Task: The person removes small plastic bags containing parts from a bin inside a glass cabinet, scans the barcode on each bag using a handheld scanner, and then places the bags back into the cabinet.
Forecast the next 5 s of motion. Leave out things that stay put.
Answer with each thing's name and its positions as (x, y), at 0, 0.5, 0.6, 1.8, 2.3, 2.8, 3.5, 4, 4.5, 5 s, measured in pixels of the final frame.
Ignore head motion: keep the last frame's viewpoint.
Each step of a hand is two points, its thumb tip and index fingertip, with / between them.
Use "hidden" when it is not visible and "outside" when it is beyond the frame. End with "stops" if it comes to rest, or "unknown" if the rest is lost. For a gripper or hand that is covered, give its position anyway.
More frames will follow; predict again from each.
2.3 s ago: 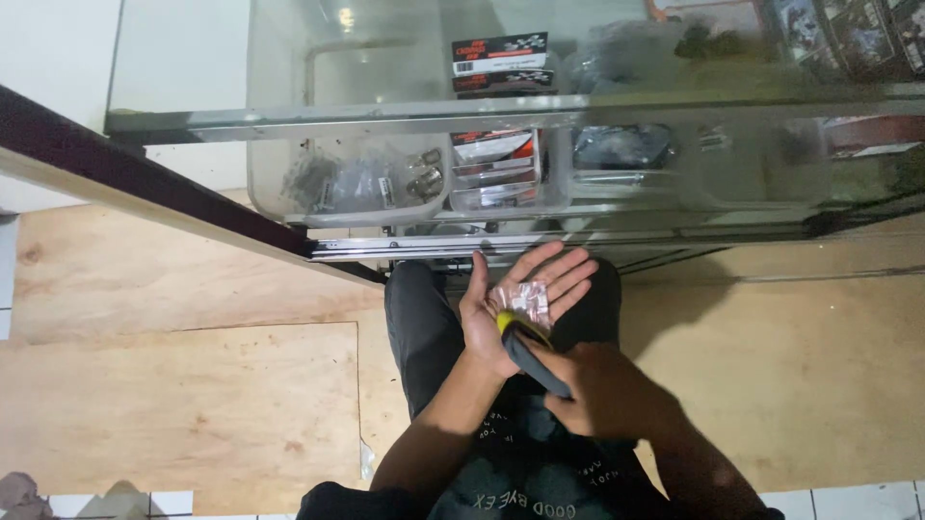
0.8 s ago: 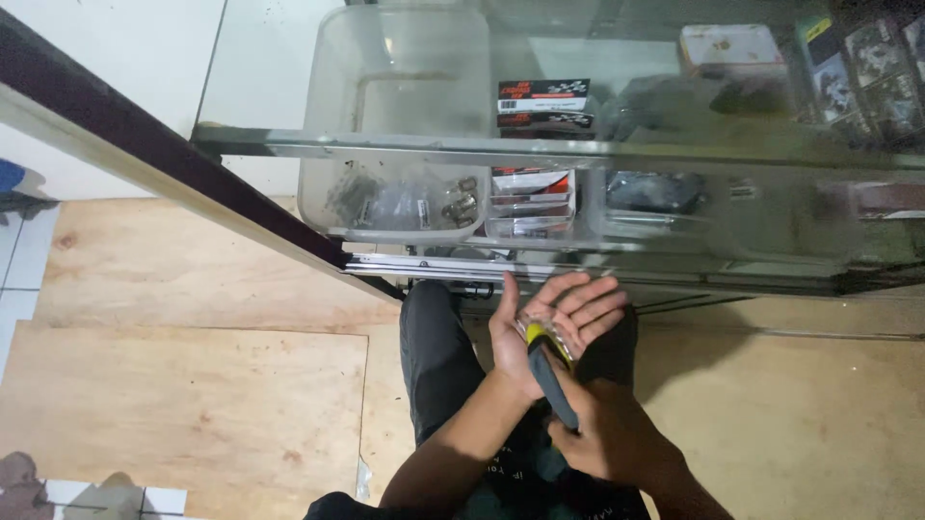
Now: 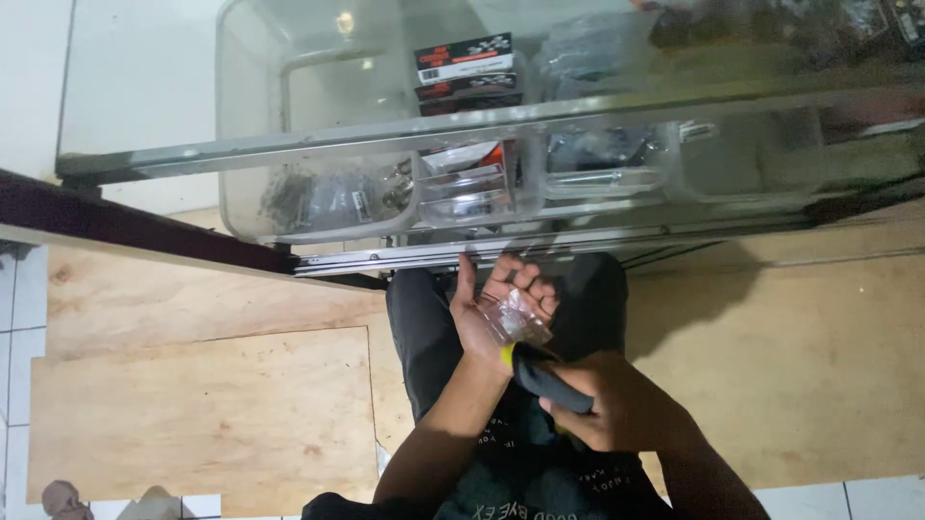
yellow and gray cloth: (543, 377) (577, 341) (601, 330) (676, 250) (672, 246) (693, 240) (693, 350) (637, 356) (629, 356) (580, 346)
small clear plastic parts bag: (515, 318) (537, 313) (565, 306) hidden hidden hidden (677, 142) stops
left hand: (460, 258)/(512, 267) (473, 260)/(525, 300) (560, 309)/(564, 293) (656, 142)/(668, 136) (664, 112)/(664, 108) (658, 97)/(663, 81) (512, 288)/(515, 264) (353, 186)/(344, 174) (337, 196)/(333, 185) (376, 301)/(361, 305)
right hand: (555, 414)/(540, 399) (560, 331)/(584, 344) (587, 311)/(605, 333) (665, 267)/(665, 244) (661, 266)/(660, 238) (677, 261)/(684, 227) (694, 348)/(698, 294) (631, 357)/(640, 309) (621, 357)/(632, 312) (576, 364)/(566, 335)

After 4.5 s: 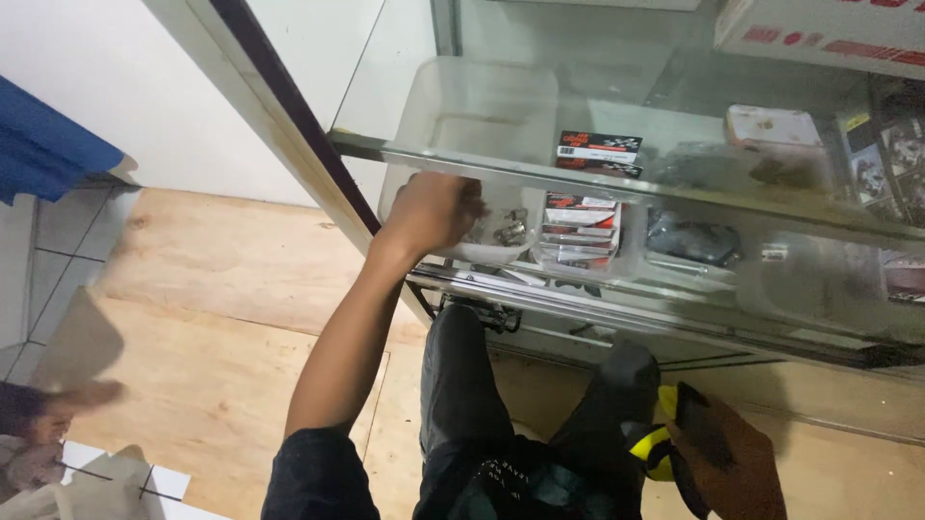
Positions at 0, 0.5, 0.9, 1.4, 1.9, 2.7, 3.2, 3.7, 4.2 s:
yellow and gray cloth: (679, 438) (637, 412) (576, 379) (574, 371) (589, 359) (581, 362) (587, 359) (611, 349) (588, 359)
small clear plastic parts bag: hidden (517, 289) (553, 334) (570, 323) (572, 346) (582, 340) stops
left hand: (473, 217)/(473, 207) (507, 303)/(499, 301) (566, 343)/(563, 325) (549, 323)/(585, 315) (567, 332)/(602, 324) (566, 325)/(597, 326) (575, 326)/(605, 321) (566, 325)/(594, 321) (564, 327)/(598, 322)
right hand: (672, 435)/(689, 397) (631, 428)/(624, 399) (561, 397)/(570, 354) (577, 400)/(566, 348) (570, 381)/(589, 323) (570, 398)/(580, 349) (574, 387)/(585, 338) (596, 383)/(616, 340) (580, 391)/(586, 335)

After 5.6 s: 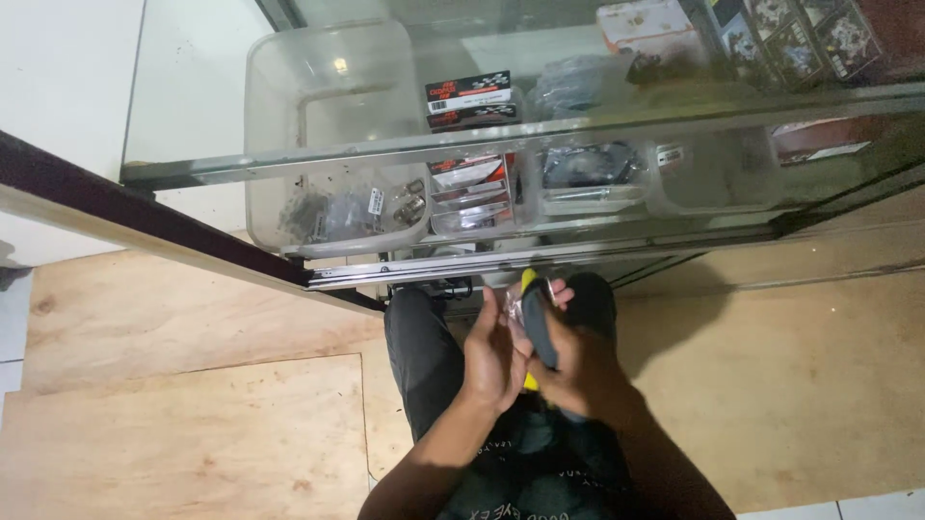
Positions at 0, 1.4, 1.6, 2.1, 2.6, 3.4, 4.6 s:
yellow and gray cloth: (538, 321) (571, 349) (570, 338) (562, 345) (559, 336) (589, 365) (566, 344)
small clear plastic parts bag: (516, 305) (534, 348) (535, 343) (525, 341) (522, 310) (540, 319) (527, 301)
left hand: (484, 286)/(538, 273) (546, 352)/(555, 319) (543, 344)/(554, 322) (542, 338)/(553, 322) (539, 319)/(547, 297) (530, 294)/(549, 298) (499, 280)/(542, 282)
right hand: (532, 366)/(531, 302) (585, 365)/(572, 343) (576, 362)/(560, 335) (567, 373)/(573, 358) (551, 357)/(546, 349) (590, 375)/(574, 355) (565, 374)/(543, 331)

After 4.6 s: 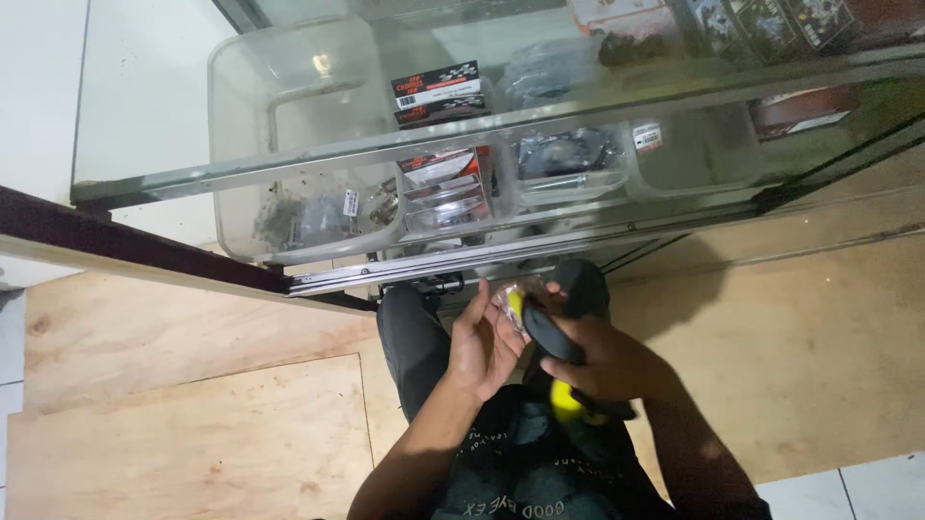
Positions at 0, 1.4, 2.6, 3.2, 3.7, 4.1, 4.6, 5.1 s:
yellow and gray cloth: (555, 341) (521, 328) (562, 315) (565, 294) (560, 302) (560, 304) (521, 309) (531, 296)
small clear plastic parts bag: (512, 300) (536, 295) (514, 289) (535, 294) (508, 294) (487, 290) (484, 281) (509, 292)
left hand: (483, 281)/(526, 281) (484, 284)/(550, 286) (476, 276)/(512, 263) (506, 358)/(506, 254) (500, 286)/(520, 280) (492, 287)/(504, 252) (487, 288)/(507, 260) (502, 302)/(519, 280)
right hand: (555, 371)/(531, 329) (525, 360)/(504, 308) (562, 362)/(561, 300) (531, 308)/(545, 279) (517, 310)/(534, 283) (520, 314)/(537, 292) (519, 339)/(515, 302) (532, 334)/(531, 284)

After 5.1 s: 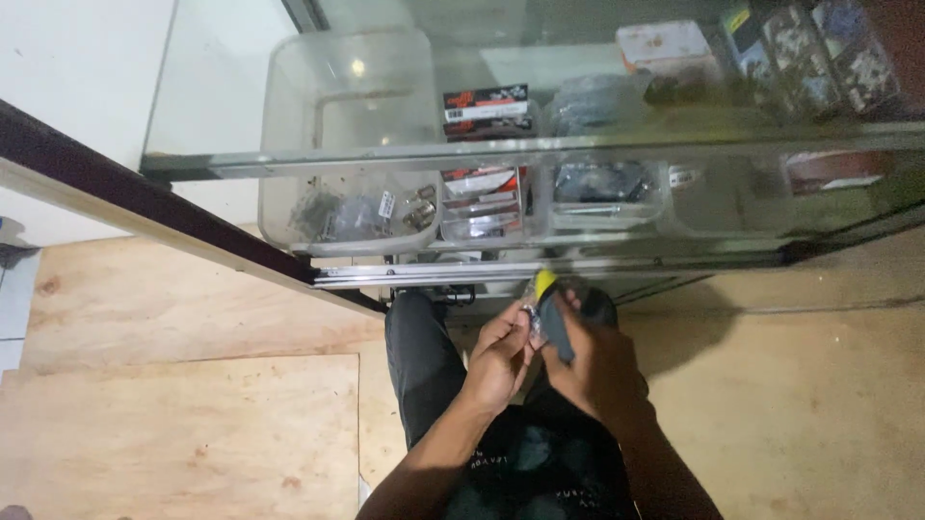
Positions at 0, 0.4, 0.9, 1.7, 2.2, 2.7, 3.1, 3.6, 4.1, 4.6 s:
yellow and gray cloth: (552, 315) (556, 308) (578, 311) (543, 363) (591, 377) (583, 339) (598, 321) (590, 317) (573, 357) (563, 334)
small clear plastic parts bag: (532, 309) (539, 320) (541, 311) (544, 323) (536, 327) (529, 317) (535, 317) (528, 317) (551, 363) (532, 332)
left hand: (524, 318)/(542, 298) (534, 315)/(553, 289) (519, 303)/(541, 287) (529, 307)/(542, 300) (524, 309)/(535, 301) (518, 305)/(525, 294) (541, 323)/(539, 289) (536, 324)/(528, 288) (565, 354)/(578, 316) (560, 343)/(567, 311)
right hand: (551, 352)/(553, 303) (554, 348)/(559, 302) (569, 348)/(587, 302) (554, 388)/(528, 354) (605, 401)/(595, 390) (588, 378)/(584, 356) (587, 360)/(595, 336) (583, 352)/(599, 354) (585, 380)/(572, 369) (569, 363)/(561, 322)

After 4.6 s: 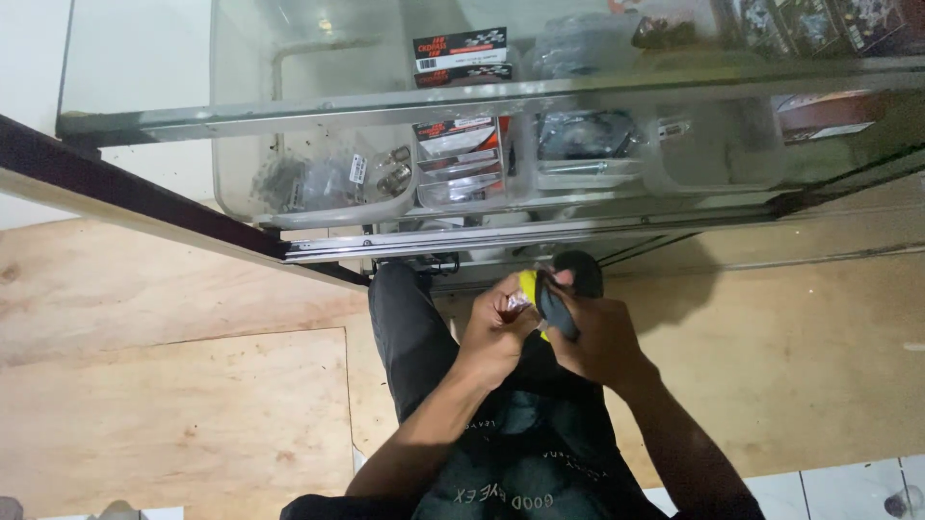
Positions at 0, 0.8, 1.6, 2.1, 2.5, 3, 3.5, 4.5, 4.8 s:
yellow and gray cloth: (549, 305) (629, 313) (722, 291) (715, 308) (717, 308) (706, 308) (697, 309) (611, 316) (622, 317)
small clear plastic parts bag: (517, 302) hidden (712, 135) (672, 152) hidden hidden hidden (673, 129) (673, 129)
left hand: (546, 312)/(554, 281) (600, 326)/(613, 278) (674, 153)/(673, 133) (636, 148)/(652, 133) (631, 145)/(640, 141) (655, 109)/(672, 87) (653, 106)/(680, 68) (358, 165)/(367, 143) (362, 166)/(363, 144)
right hand: (555, 334)/(547, 293) (602, 320)/(614, 297) (688, 279)/(690, 275) (683, 303)/(685, 296) (684, 302)/(685, 297) (678, 307)/(679, 298) (668, 309)/(672, 301) (583, 326)/(588, 312) (599, 324)/(602, 316)

